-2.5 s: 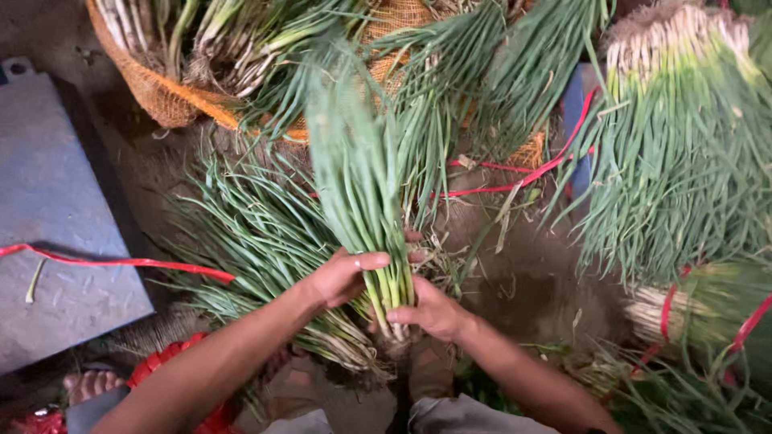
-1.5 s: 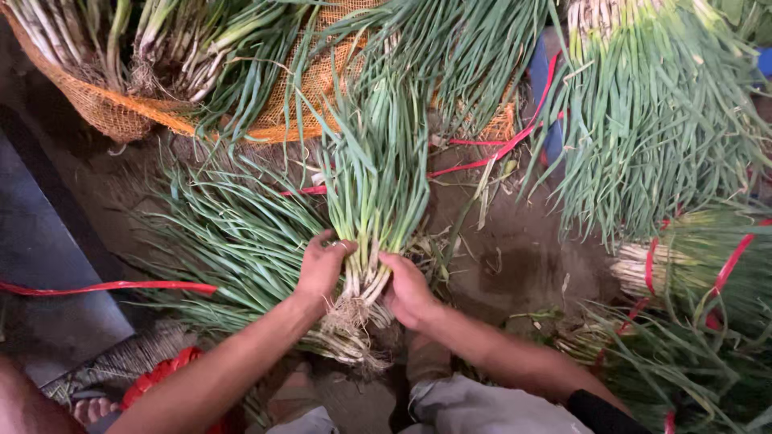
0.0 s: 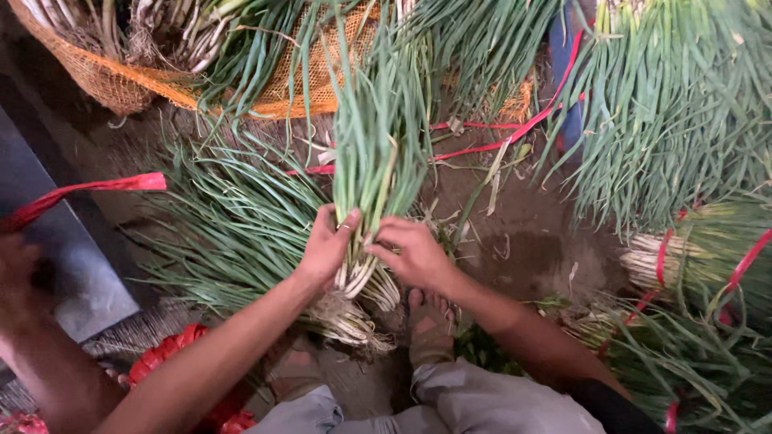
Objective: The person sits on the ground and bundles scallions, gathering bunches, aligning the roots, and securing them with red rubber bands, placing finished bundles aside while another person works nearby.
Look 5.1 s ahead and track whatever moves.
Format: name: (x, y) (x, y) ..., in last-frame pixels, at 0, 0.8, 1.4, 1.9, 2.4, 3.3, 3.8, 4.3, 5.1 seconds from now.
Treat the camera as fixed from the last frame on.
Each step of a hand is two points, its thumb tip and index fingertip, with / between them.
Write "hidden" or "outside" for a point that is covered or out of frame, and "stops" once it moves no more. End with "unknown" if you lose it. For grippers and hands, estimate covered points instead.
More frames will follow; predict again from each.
scallion bunch: (374, 163) (375, 176) (339, 177) (284, 195) (357, 182) (283, 233) (283, 243) (288, 226) (288, 226)
left hand: (355, 209)/(351, 205) (358, 224)/(367, 228) (335, 164)/(338, 141) (171, 90)/(154, 80) (222, 147)/(210, 126) (327, 335)/(325, 316) (290, 332)/(288, 312) (282, 322)/(283, 315) (405, 327)/(428, 300)
right hand: (368, 252)/(369, 242) (395, 257)/(379, 259) (389, 269)/(364, 244) (378, 304)/(360, 297) (382, 261)/(375, 259) (375, 339)/(366, 285) (373, 336)/(367, 283) (373, 325)/(366, 274) (432, 248)/(422, 239)

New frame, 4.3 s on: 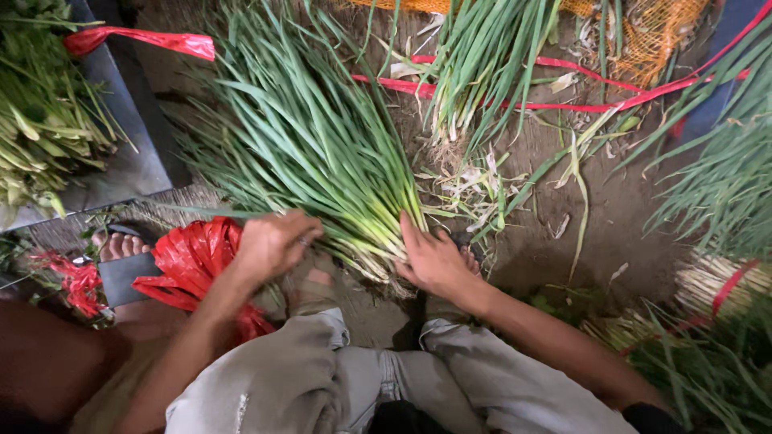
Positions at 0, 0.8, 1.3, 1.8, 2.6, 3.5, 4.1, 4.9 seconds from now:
scallion bunch: (482, 60) (482, 60) (482, 60) (482, 60) outside (681, 2) (481, 8) (452, 8)
small muddy scallion bunch: hidden hidden outside outside outside outside (550, 5) (550, 5)
left hand: (311, 236)/(312, 229) (436, 278)/(469, 258) (419, 226)/(428, 191) outside outside (449, 36)/(468, 57) (444, 123)/(451, 139) (429, 165)/(422, 146)
right hand: (397, 263)/(406, 211) (488, 205)/(479, 192) (486, 238)/(495, 210) outside (462, 52)/(450, 55) (623, 144)/(686, 113) (467, 138)/(447, 149) (449, 155)/(452, 140)

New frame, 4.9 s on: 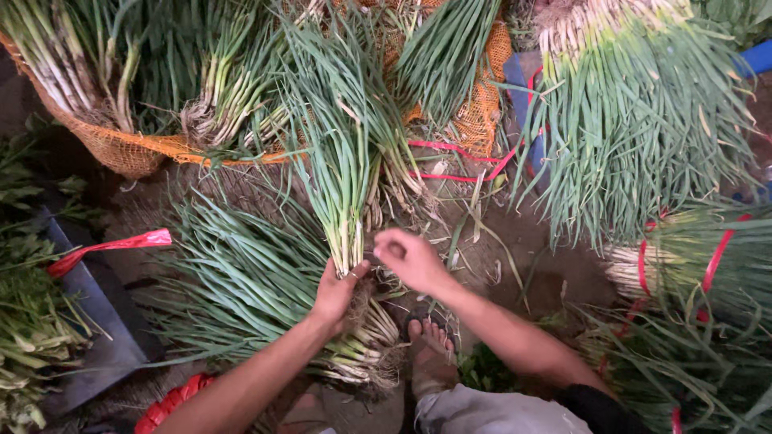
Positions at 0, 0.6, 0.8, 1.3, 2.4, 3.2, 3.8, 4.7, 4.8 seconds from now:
scallion bunch: (335, 157) (354, 129) (349, 129) (351, 126) (342, 139) (344, 146) stops
left hand: (365, 264)/(356, 251) (358, 237)/(351, 234) (361, 240)/(352, 237) (355, 187)/(387, 200) (339, 199)/(366, 206) (312, 192)/(356, 198) (336, 212)/(367, 216) (336, 192)/(365, 206) (338, 195)/(365, 212)
right hand: (374, 251)/(373, 239) (364, 208)/(368, 193) (358, 199)/(357, 194) (365, 201)/(365, 198) (356, 245)/(353, 213) (462, 235)/(455, 245) (350, 222)/(354, 213) (375, 237)/(370, 228) (368, 230)/(358, 208)

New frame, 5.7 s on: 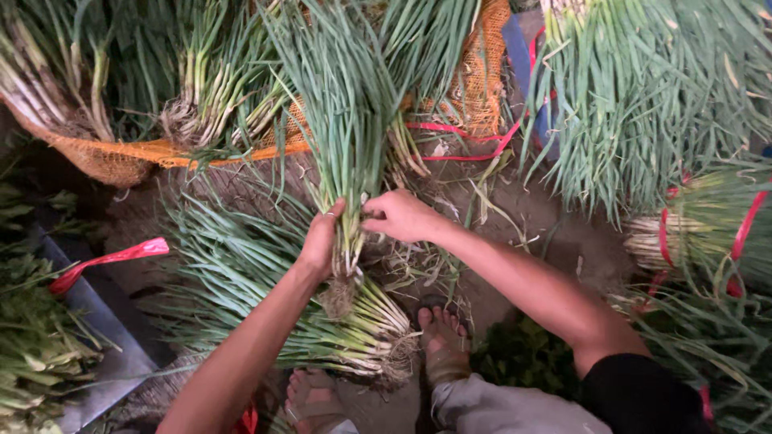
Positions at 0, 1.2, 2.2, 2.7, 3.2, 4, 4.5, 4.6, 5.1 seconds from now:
scallion bunch: (344, 139) (334, 126) (336, 142) (355, 154) (364, 155) (355, 147) stops
left hand: (342, 196)/(364, 204) (342, 189)/(372, 188) (333, 202)/(362, 207) (345, 216)/(365, 219) (364, 224)/(370, 225) (357, 237)/(353, 191) (362, 237)/(359, 211) (366, 237)/(359, 209) (352, 214)/(355, 207)
right hand: (359, 230)/(359, 217) (410, 248)/(402, 231) (407, 249)/(410, 243) (369, 245)/(368, 235) (389, 346)/(386, 342) (374, 252)/(367, 230) (383, 237)/(380, 202) (377, 232)/(374, 214) (373, 255)/(379, 247)

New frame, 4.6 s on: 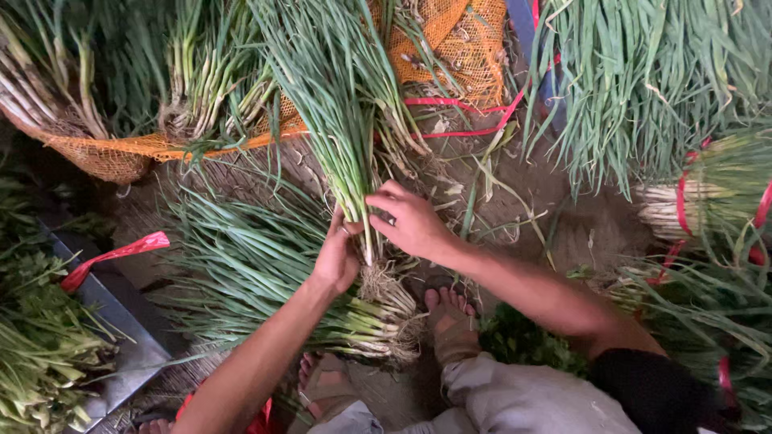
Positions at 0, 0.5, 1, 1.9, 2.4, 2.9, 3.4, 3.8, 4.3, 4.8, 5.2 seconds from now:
scallion bunch: (335, 127) (339, 131) (341, 134) (329, 157) (346, 159) (346, 150) (346, 154) (347, 164) (353, 160) (359, 165) (340, 159)
left hand: (359, 226)/(352, 197) (344, 203)/(349, 195) (334, 197)/(353, 204) (371, 237)/(381, 232) (370, 243)/(375, 231) (362, 246)/(362, 227) (350, 247)/(352, 241) (343, 246)/(351, 242) (360, 217)/(375, 223) (371, 234)/(377, 227) (340, 216)/(354, 212)
right hand: (367, 221)/(364, 202) (366, 245)/(372, 236) (425, 335)/(429, 331) (385, 242)/(374, 237) (386, 246)/(384, 223) (370, 236)/(364, 196) (367, 232)/(359, 198) (366, 239)/(366, 236) (372, 283)/(377, 284) (373, 292)/(373, 294) (420, 352)/(410, 344)

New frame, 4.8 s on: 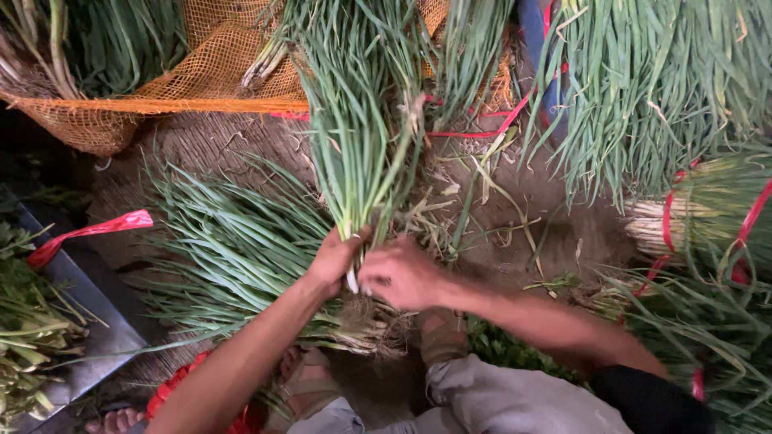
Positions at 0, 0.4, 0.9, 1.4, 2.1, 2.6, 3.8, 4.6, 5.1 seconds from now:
scallion bunch: (359, 157) (340, 149) (332, 141) (356, 146) (350, 159) (353, 159) (361, 142) (341, 144) (328, 152)
left hand: (366, 228)/(371, 222) (335, 208)/(350, 205) (329, 198)/(357, 198) (337, 206)/(365, 208) (339, 203)/(362, 210) (339, 206)/(362, 211) (366, 224)/(362, 200) (352, 200)/(355, 189) (338, 207)/(346, 203)
right hand: (365, 288)/(365, 289) (414, 352)/(403, 343) (371, 241)/(384, 214) (380, 233)/(380, 211) (370, 263)/(369, 253) (368, 295)/(362, 293) (387, 224)/(377, 199) (357, 211)/(355, 188) (365, 191)/(378, 171)

